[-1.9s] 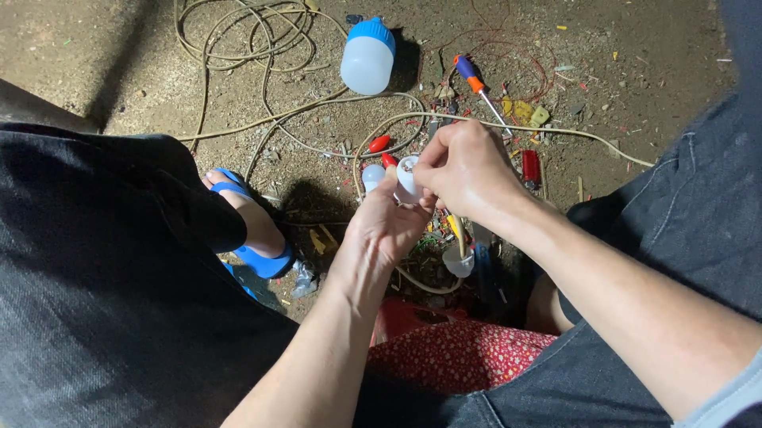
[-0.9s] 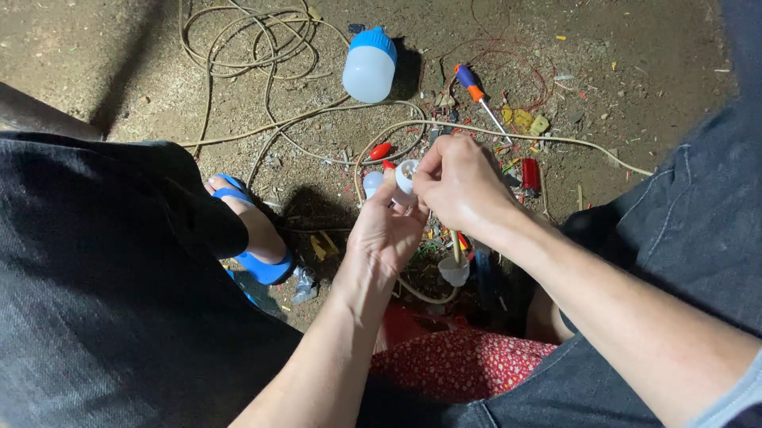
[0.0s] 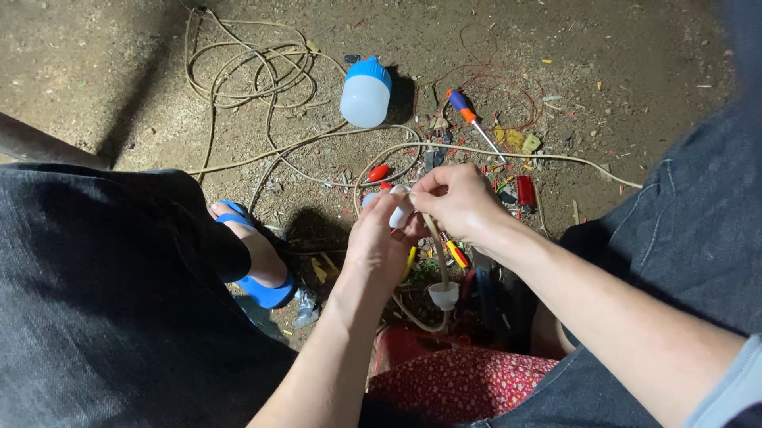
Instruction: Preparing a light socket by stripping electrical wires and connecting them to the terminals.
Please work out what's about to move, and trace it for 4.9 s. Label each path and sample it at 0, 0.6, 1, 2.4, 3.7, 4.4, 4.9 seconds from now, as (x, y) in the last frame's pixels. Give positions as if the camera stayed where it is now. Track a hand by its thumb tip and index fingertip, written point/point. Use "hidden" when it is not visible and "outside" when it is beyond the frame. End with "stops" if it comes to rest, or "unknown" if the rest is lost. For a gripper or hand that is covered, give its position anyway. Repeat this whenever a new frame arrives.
white light socket body: (400, 208) (402, 203) (397, 176) stops
beige electrical cable: (438, 250) (430, 245) (428, 226) (427, 216) (426, 232) (424, 234) (417, 235)
white socket cap: (444, 296) (437, 294) (436, 280) (430, 272) (427, 285) (425, 285) (419, 285)
left hand: (399, 187)/(392, 187) (403, 185)/(389, 192) (406, 171)/(385, 178) (378, 166)/(395, 173) (381, 163)/(404, 164) (383, 160)/(403, 164) (383, 170)/(391, 170)
right hand: (411, 203)/(409, 201) (420, 198)/(416, 180) (414, 159)/(422, 160) (400, 172)/(410, 185) (406, 175)/(430, 174) (403, 175)/(425, 174) (399, 176)/(421, 172)

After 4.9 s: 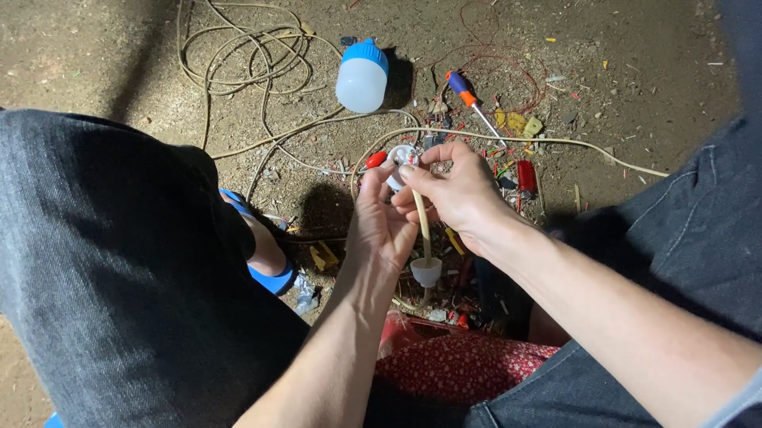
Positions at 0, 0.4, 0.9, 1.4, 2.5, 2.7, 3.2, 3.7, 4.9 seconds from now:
white light socket body: (401, 165) (401, 164) (400, 163) (400, 166) (402, 171) (400, 170) (393, 173) (386, 177) (388, 181)
beige electrical cable: (424, 222) (419, 224) (417, 224) (415, 227) (416, 233) (415, 231) (415, 232) (413, 236) (416, 245)
white socket cap: (426, 272) (421, 273) (421, 275) (418, 275) (421, 281) (420, 281) (416, 282) (415, 282) (420, 295)
left hand: (388, 158)/(395, 159) (388, 159)/(395, 162) (385, 163)/(399, 159) (385, 160)/(399, 160) (380, 162)/(408, 164) (379, 158)/(405, 165) (374, 157)/(401, 165) (369, 167)/(386, 171) (380, 169)/(389, 175)
right hand: (405, 164)/(426, 160) (400, 168)/(422, 141) (400, 171)/(410, 143) (396, 173)/(405, 146) (400, 181)/(408, 152) (397, 178)/(411, 149) (402, 181)/(427, 154) (399, 189)/(427, 146) (418, 184)/(411, 186)

